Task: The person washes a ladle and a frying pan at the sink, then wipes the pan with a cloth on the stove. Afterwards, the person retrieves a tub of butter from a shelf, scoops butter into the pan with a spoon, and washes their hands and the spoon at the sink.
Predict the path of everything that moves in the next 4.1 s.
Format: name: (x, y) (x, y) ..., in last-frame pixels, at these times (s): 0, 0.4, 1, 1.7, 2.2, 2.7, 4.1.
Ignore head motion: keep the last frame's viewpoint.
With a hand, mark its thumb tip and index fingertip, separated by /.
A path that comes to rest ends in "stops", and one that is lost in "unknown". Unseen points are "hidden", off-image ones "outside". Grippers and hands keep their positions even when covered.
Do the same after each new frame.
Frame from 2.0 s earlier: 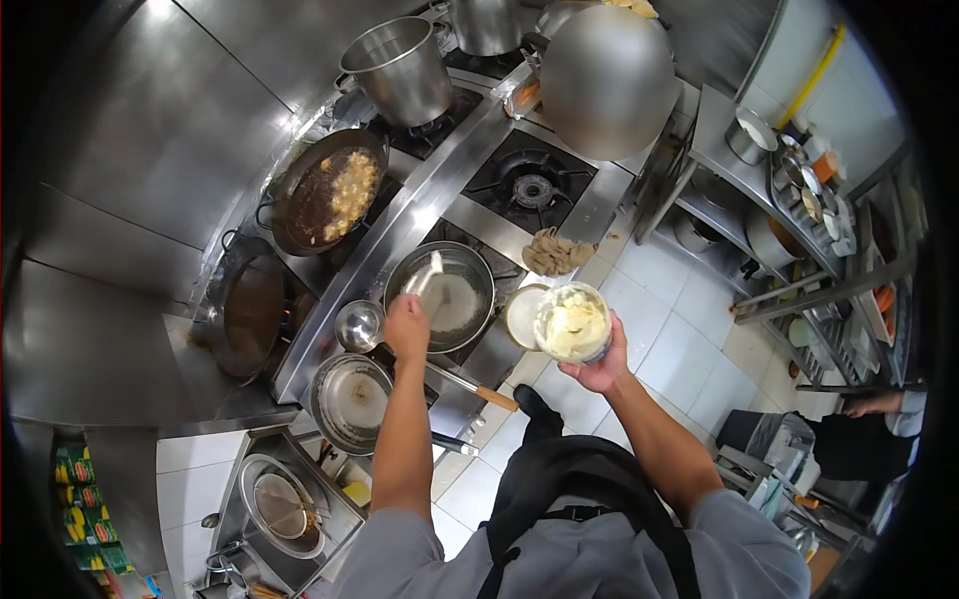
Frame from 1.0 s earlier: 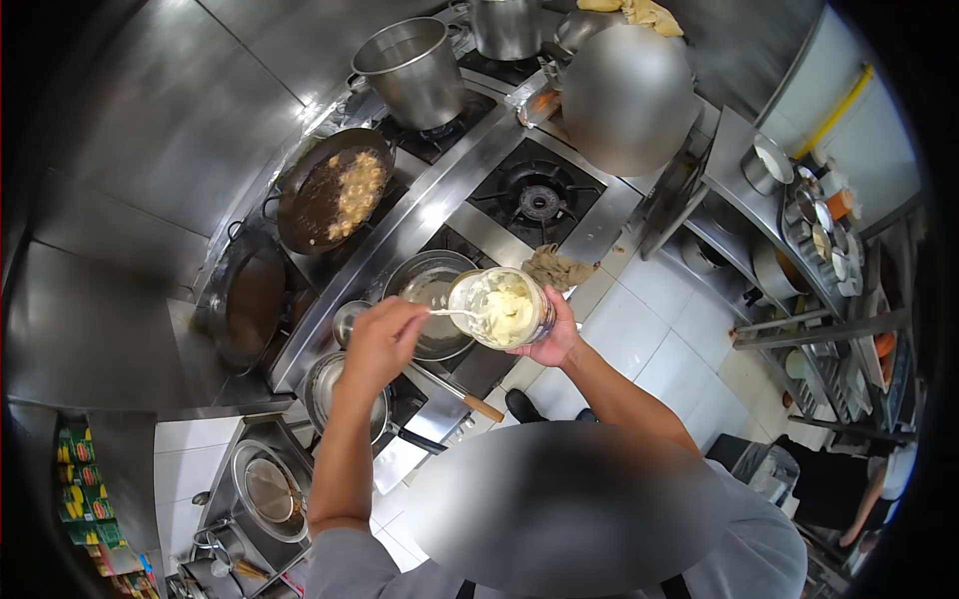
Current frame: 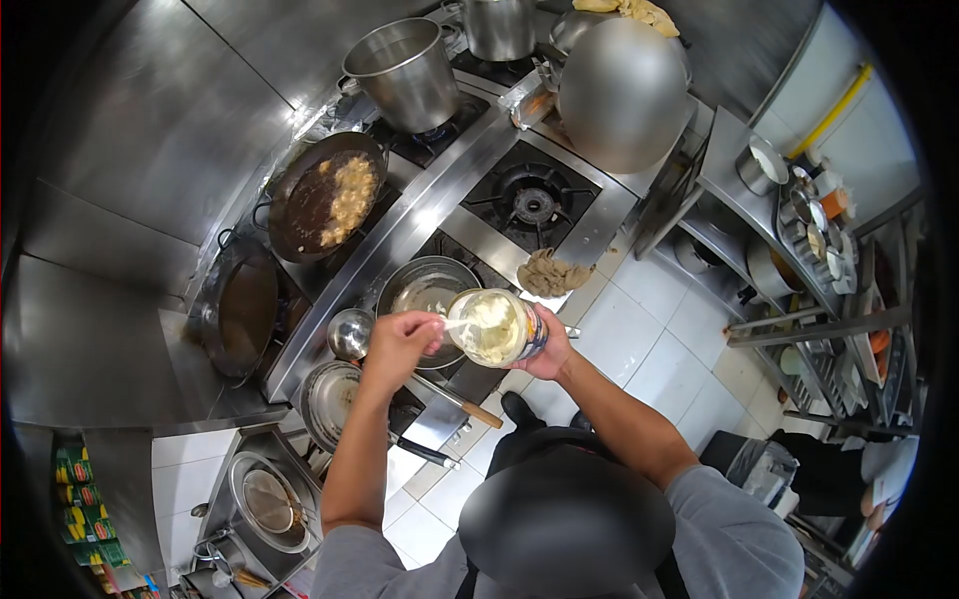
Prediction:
butter tub: (496, 328) (516, 327) (532, 332) (505, 341) (538, 346) (581, 371) outside
round white tub lid: (460, 310) (480, 322) (492, 323) (468, 321) (495, 338) (535, 352) outside
white plastic spoon: (463, 322) (411, 310) (405, 310) (475, 351) (413, 287) (410, 287) outside
left hand: (437, 322)/(441, 320) (404, 325)/(404, 325) (387, 318)/(389, 314) (458, 353)/(459, 351) (406, 305)/(407, 299) (402, 302)/(402, 296) outside
right hand: (539, 299)/(502, 306) (557, 304)/(520, 307) (573, 305)/(531, 309) (542, 305)/(505, 312) (572, 320)/(530, 323) (618, 348)/(575, 342) outside

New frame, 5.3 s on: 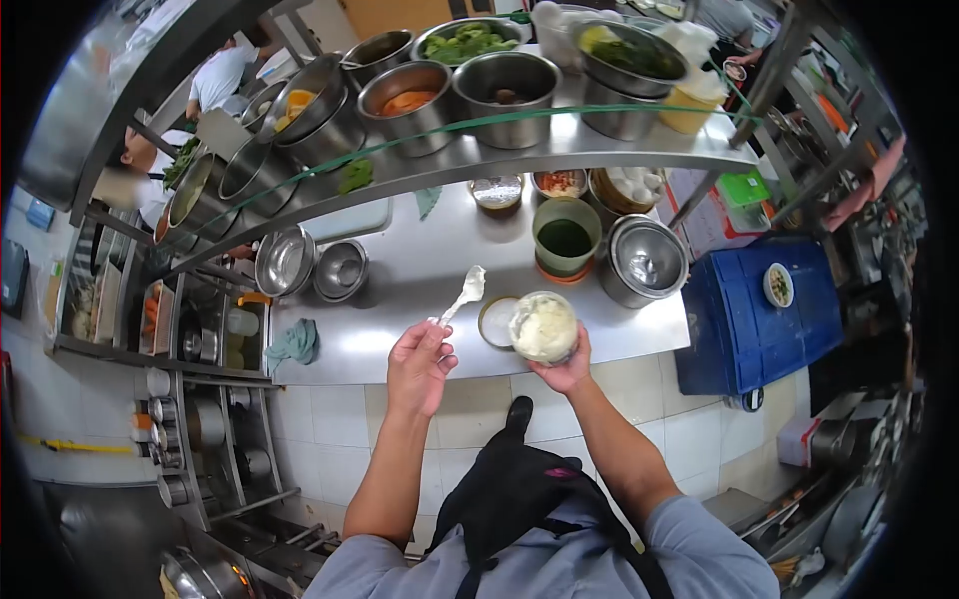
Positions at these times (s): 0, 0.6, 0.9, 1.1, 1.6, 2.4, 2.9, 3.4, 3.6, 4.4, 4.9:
butter tub: (544, 329) (573, 325) (548, 296) (548, 296) hidden hidden hidden hidden hidden hidden hidden
white plastic spoon: (463, 297) (529, 276) (688, 346) (784, 435) (766, 594) outside outside outside outside outside outside
left hand: (433, 326)/(433, 320) (494, 296)/(495, 290) (674, 347)/(672, 339) (772, 435)/(772, 427) (774, 584)/(774, 580) outside outside outside outside outside outside
right hand: (583, 319)/(546, 314) (600, 329)/(594, 331) (661, 405)/(657, 397) (737, 511)/(737, 504) outside outside outside outside outside outside outside

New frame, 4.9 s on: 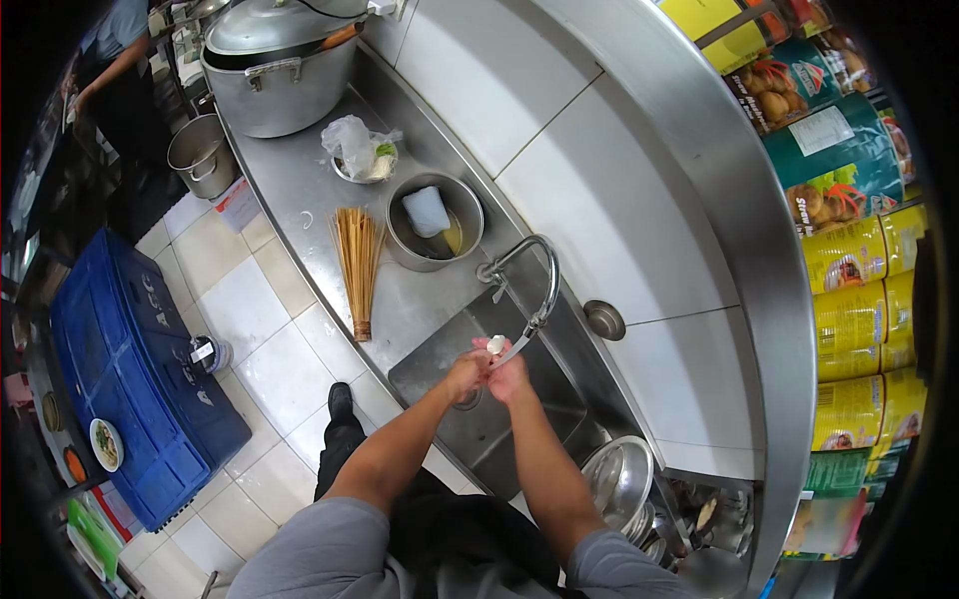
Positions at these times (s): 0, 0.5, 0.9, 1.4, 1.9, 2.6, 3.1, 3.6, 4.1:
white plastic spoon: (496, 347) (497, 352) (501, 358) (485, 366) (515, 386) (507, 421) (520, 426) (549, 386) (535, 385)
pale blue sponge: (426, 211) (426, 211) (426, 211) (431, 207) (474, 251) (503, 389) (528, 400) (526, 386) (510, 389)
left hand: (488, 348)/(494, 361) (493, 352)/(502, 359) (495, 360)/(491, 362) (437, 210)/(440, 196) (463, 256)/(474, 226) (507, 388)/(515, 378) (528, 385)/(534, 372) (538, 398)/(527, 365) (522, 388)/(519, 384)
right hand: (500, 336)/(485, 337) (496, 338)/(481, 339) (519, 337)/(509, 338) (479, 348)/(477, 350) (519, 370)/(512, 358) (519, 385)/(500, 391) (518, 402)/(514, 398) (546, 386)/(534, 375) (551, 377)/(535, 362)

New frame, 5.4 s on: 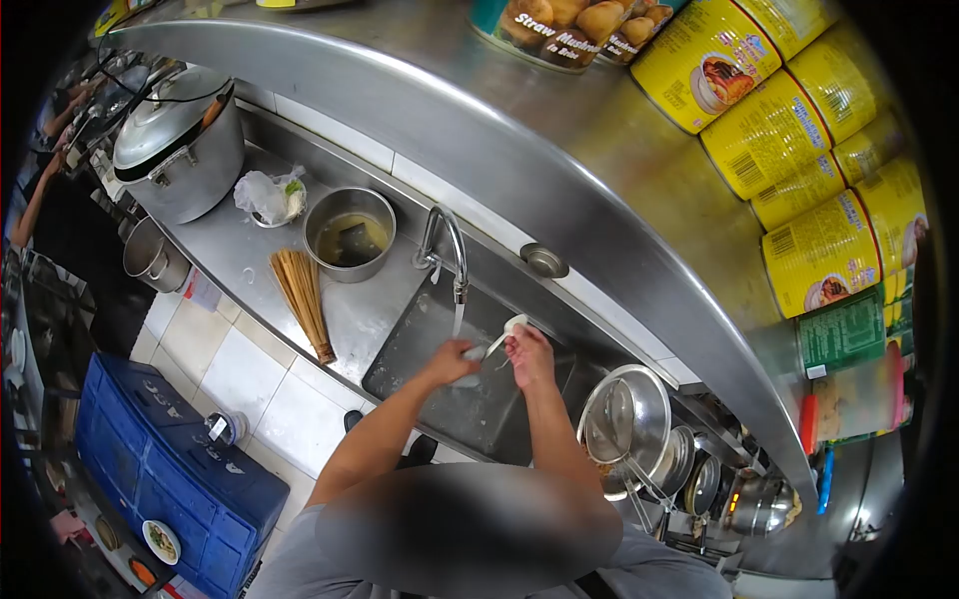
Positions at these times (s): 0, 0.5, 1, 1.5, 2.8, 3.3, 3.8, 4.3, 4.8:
white plastic spoon: (506, 332) (474, 322) (458, 329) (455, 345) (443, 337) (462, 370) (451, 332) (450, 372) (462, 373)
pale blue sponge: (472, 356) (457, 342) (433, 353) (422, 348) (387, 264) (355, 256) stops
left hand: (473, 360)/(470, 346) (461, 346)/(458, 329) (432, 359)/(434, 347) (429, 349)/(423, 340) (398, 279)/(390, 257) (462, 328)/(465, 327) (448, 329)/(446, 327) (443, 336)/(454, 334) (454, 324)/(460, 335)
right hand: (517, 322)/(517, 321) (471, 321)/(474, 321) (453, 322)/(456, 322) (467, 315)/(463, 317) (441, 337)/(432, 341) (456, 332)/(448, 337) (455, 312)/(439, 315) (454, 317)/(461, 328) (456, 314)/(467, 342)

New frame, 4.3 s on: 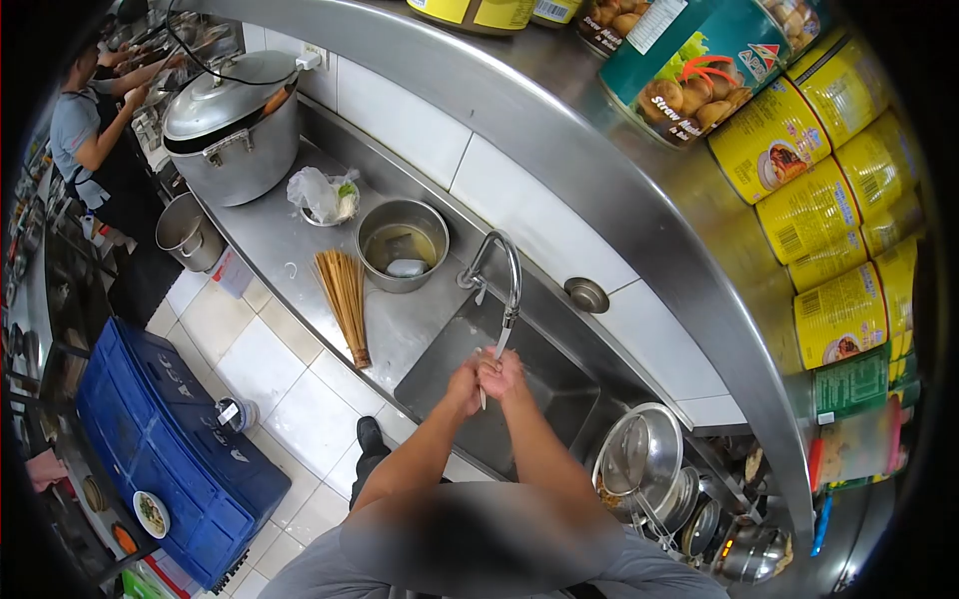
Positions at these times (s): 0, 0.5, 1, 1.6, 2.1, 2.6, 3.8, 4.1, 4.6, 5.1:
white plastic spoon: (482, 392) (495, 394) (490, 385) (490, 398) (490, 409) (491, 390) (490, 364) (483, 372) (492, 362) (494, 354)
left hand: (480, 356)/(491, 356) (493, 346)/(498, 358) (494, 352)/(503, 363) (509, 343)/(506, 334) (485, 345)/(484, 342) (482, 345)/(498, 348) (473, 344)/(479, 348) (476, 348)/(475, 349) (490, 360)/(492, 371) (484, 372)/(476, 370)
right hand: (493, 340)/(499, 350) (498, 337)/(505, 365) (486, 346)/(486, 347) (499, 347)/(502, 346) (469, 363)/(475, 357) (497, 344)/(484, 351) (495, 369)/(497, 371) (516, 376)/(515, 377) (480, 357)/(477, 357) (487, 352)/(482, 350)

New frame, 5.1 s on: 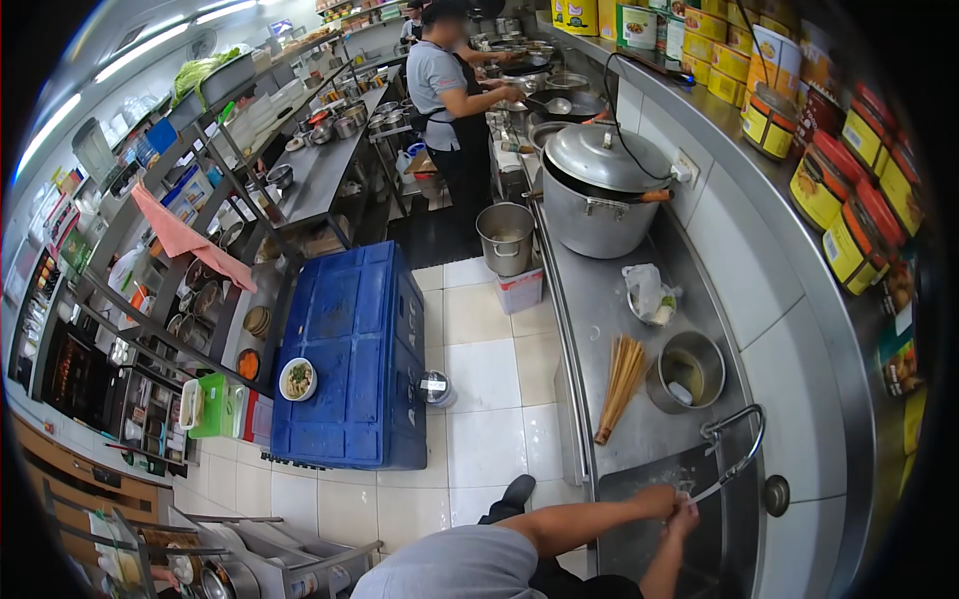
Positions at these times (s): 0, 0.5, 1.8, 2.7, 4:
white plastic spoon: (686, 499) hidden hidden (691, 503) (644, 499)
left hand: (673, 506)/(667, 502) (680, 504)/(671, 503) (705, 475)/(700, 479) (671, 502)/(669, 504) (641, 500)/(632, 501)
right hand: (681, 494)/(679, 490) (683, 496)/(676, 493) (678, 502)/(676, 502) (723, 497)/(722, 501) (715, 442)/(706, 442)

